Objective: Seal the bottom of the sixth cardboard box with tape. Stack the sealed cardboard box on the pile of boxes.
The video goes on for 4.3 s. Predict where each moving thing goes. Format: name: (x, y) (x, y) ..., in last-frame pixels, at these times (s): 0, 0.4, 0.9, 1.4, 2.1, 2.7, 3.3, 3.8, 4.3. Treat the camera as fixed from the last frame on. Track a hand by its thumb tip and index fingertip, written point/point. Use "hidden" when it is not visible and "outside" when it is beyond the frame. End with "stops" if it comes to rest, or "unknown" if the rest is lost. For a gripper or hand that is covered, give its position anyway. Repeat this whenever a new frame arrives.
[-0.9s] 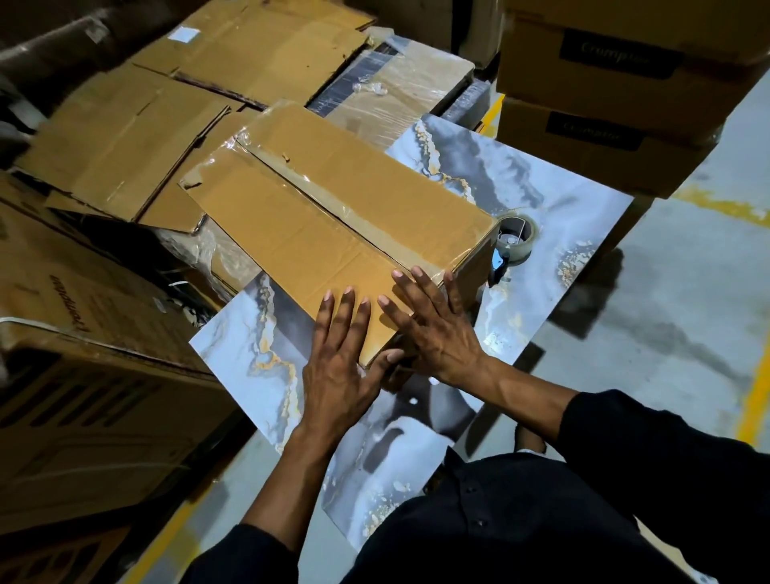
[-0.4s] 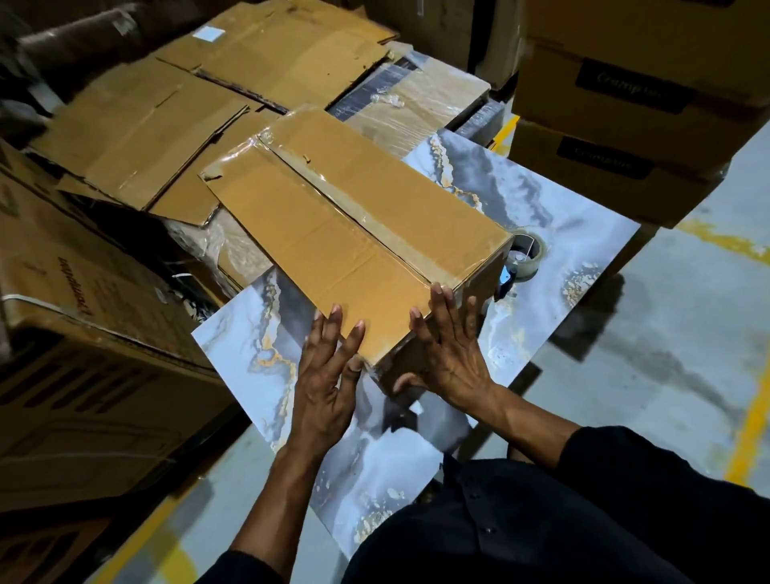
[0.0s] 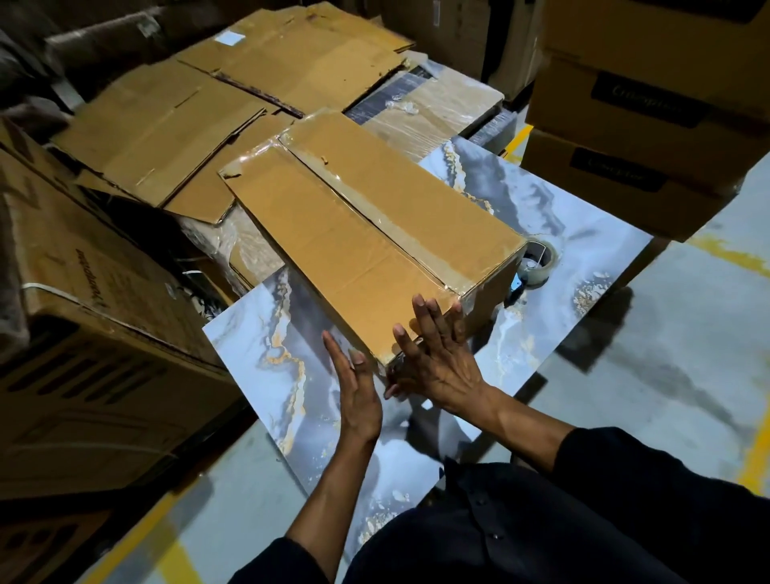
taped brown cardboard box: (375, 237) (375, 237) (375, 237) (375, 237) (384, 238) (461, 102) outside outside outside
left hand: (362, 350)/(327, 329) (367, 350)/(342, 348) (373, 359)/(336, 365) (351, 284)/(298, 286) (397, 326)/(350, 326) (510, 147)/(418, 165) outside outside outside
right hand: (382, 386)/(400, 311) (397, 358)/(410, 297) (400, 364)/(410, 299) (422, 302)/(430, 255) (514, 234)/(502, 225) (620, 61)/(586, 90) outside outside outside

